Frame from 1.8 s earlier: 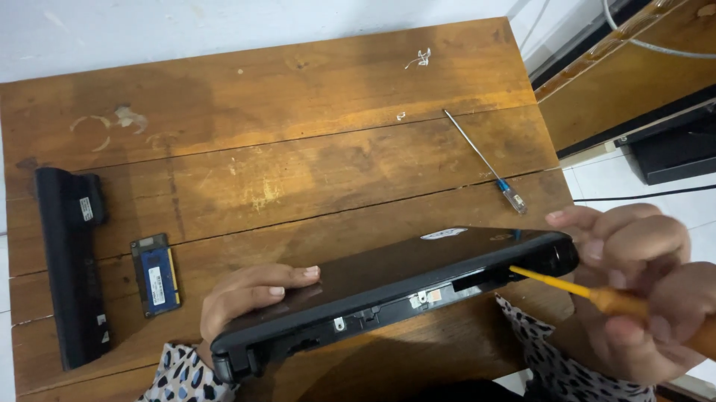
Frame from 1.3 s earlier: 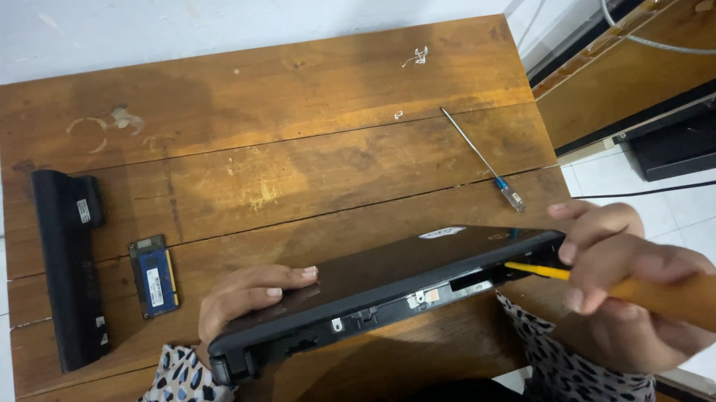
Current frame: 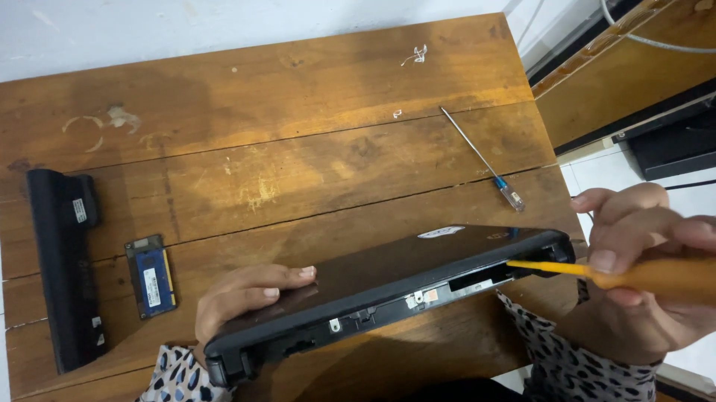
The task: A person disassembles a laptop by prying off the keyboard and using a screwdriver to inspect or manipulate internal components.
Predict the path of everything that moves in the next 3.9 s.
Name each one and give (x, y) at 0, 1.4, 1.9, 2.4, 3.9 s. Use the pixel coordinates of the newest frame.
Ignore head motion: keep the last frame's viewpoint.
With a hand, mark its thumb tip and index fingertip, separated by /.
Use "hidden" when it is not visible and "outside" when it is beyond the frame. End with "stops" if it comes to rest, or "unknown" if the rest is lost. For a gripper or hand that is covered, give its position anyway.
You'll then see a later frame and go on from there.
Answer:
black HP laptop: (386, 293) (387, 293) (388, 295) (391, 298) (405, 277)
yellow screwdriver with red cap: (632, 277) (630, 281) (682, 284) (639, 265) (603, 244)
left hand: (277, 343)/(275, 298) (259, 333)/(274, 299) (274, 332)/(276, 297) (307, 380)/(232, 292) (109, 270)/(116, 276)
right hand: (627, 291)/(692, 230) (622, 301)/(655, 282) outside/(711, 275) (654, 290)/(677, 258) (639, 274)/(644, 229)

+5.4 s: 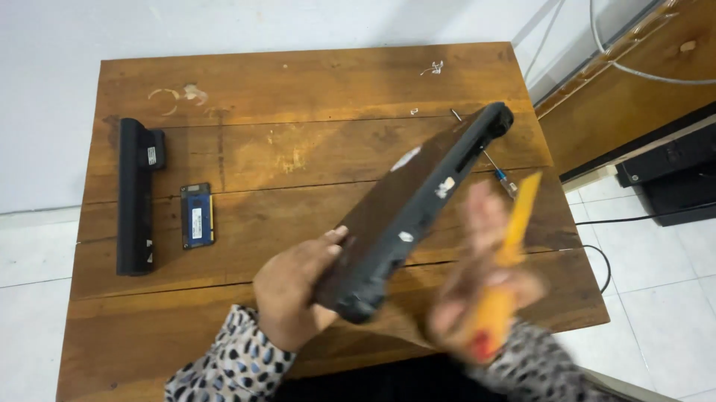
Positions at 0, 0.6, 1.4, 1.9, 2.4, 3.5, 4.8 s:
black HP laptop: (409, 210) (407, 220) (361, 183) (354, 178) (349, 177) (350, 183) (347, 156)
yellow screwdriver with red cap: (506, 268) (535, 228) (486, 134) (463, 147) (437, 163) (390, 228) (408, 74)
left hand: (361, 297)/(339, 249) (380, 274)/(409, 263) (354, 253)/(346, 194) (353, 245)/(344, 192) (344, 246)/(330, 188) (318, 248)/(260, 165) (305, 237)/(271, 169)
right hand: (486, 290)/(493, 216) (509, 235)/(469, 164) (453, 144)/(473, 131) (450, 142)/(456, 140) (399, 191)/(421, 172) (373, 233)/(374, 235) (418, 81)/(422, 60)

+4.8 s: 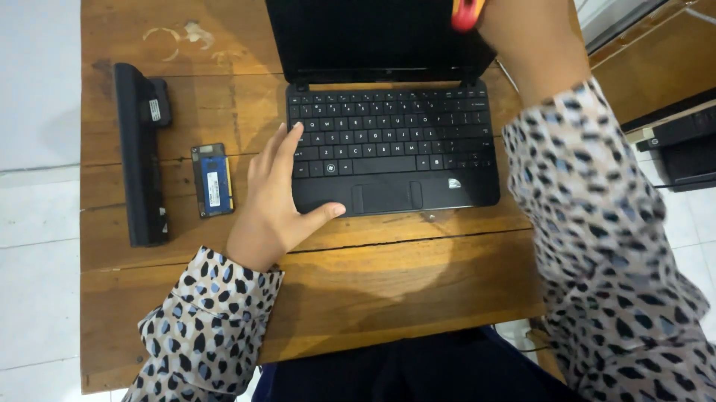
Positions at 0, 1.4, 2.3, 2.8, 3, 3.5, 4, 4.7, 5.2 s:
yellow screwdriver with red cap: (468, 9) (506, 103) stops
laptop keyboard: (389, 132) (389, 132) (389, 132) (389, 132) (389, 132) (391, 143) (395, 144) (387, 152) (419, 142)
left hand: (340, 206)/(300, 126) (362, 238)/(321, 142) (363, 240)/(322, 142) (364, 239)/(310, 133) (364, 240)/(303, 126) (365, 241)/(313, 129) (362, 235)/(312, 126) (276, 181)/(311, 146) (302, 170)/(315, 142)
right hand: (479, 19)/outside (447, 126)/(446, 90) (387, 117)/(367, 104) (382, 120)/(366, 100) (383, 126)/(378, 110) (397, 113)/(396, 102) (388, 104)/(406, 102) (490, 163)/(484, 153) (450, 242)/(473, 175)

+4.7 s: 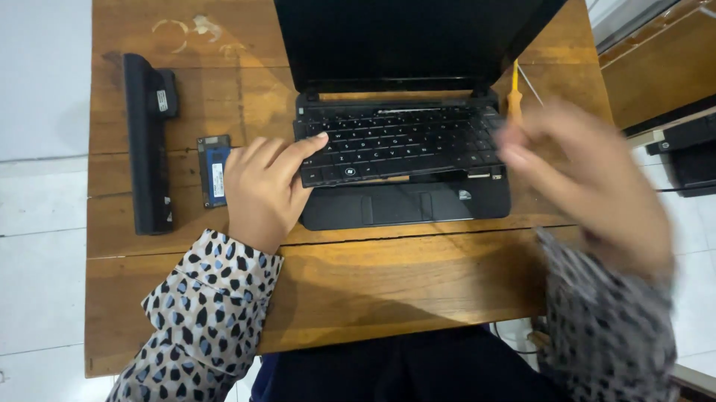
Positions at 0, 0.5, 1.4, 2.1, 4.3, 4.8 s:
laptop keyboard: (397, 145) (427, 137) (417, 165) (438, 155) hidden (247, 3)
left hand: (284, 175)/(321, 140) (310, 164)/(324, 137) (312, 170)/(341, 167) (321, 168)/(357, 147) outside outside/(167, 23)
right hand: (500, 159)/(494, 149) (457, 239)/(481, 172) (468, 216)/(505, 170) (485, 195)/(480, 175) (588, 140)/(559, 130) (537, 124)/(532, 123)

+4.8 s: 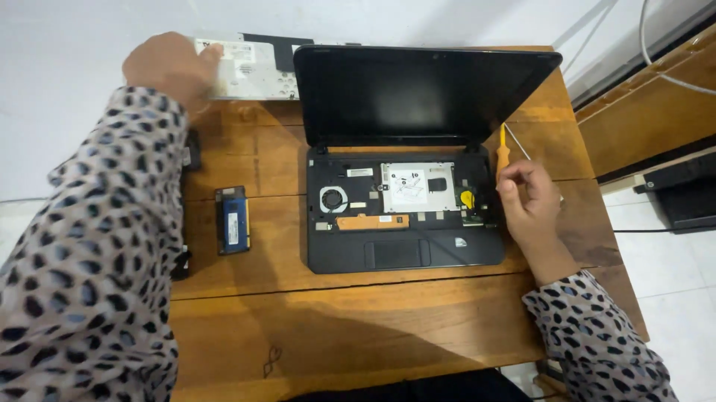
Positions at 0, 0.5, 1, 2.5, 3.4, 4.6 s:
yellow screwdriver with red cap: (503, 154) (503, 154) (503, 154) (525, 200) (350, 157) (315, 156)
laptop keyboard: (255, 70) (273, 81) (270, 102) stops
left hand: (216, 43)/(187, 86) (282, 122)/(275, 95) (326, 195)/(255, 195) (357, 245)/(321, 172) (358, 244)/(320, 176) (355, 243)/(318, 178)
right hand: (505, 177)/(502, 176) (499, 177)/(500, 175) (523, 172)/(520, 164) (510, 221)/(538, 196) (319, 185)/(343, 139) (307, 172)/(321, 99)

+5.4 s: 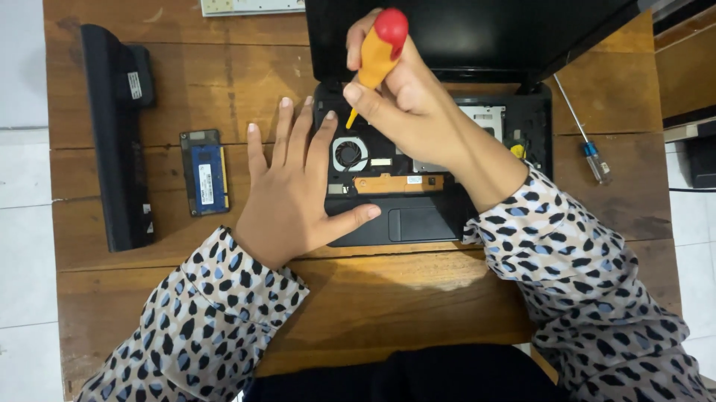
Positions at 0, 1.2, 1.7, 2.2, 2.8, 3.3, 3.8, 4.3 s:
yellow screwdriver with red cap: (370, 71) (347, 98) (365, 85) (350, 71) (361, 87) (369, 72) (346, 71) (368, 82)
right hand: (348, 86)/(352, 67) (336, 112)/(314, 90) (339, 107)/(356, 45) (341, 94)/(340, 10) (331, 108)/(332, 81) (369, 96)/(351, 88) (335, 97)/(330, 24) (340, 99)/(345, 95)

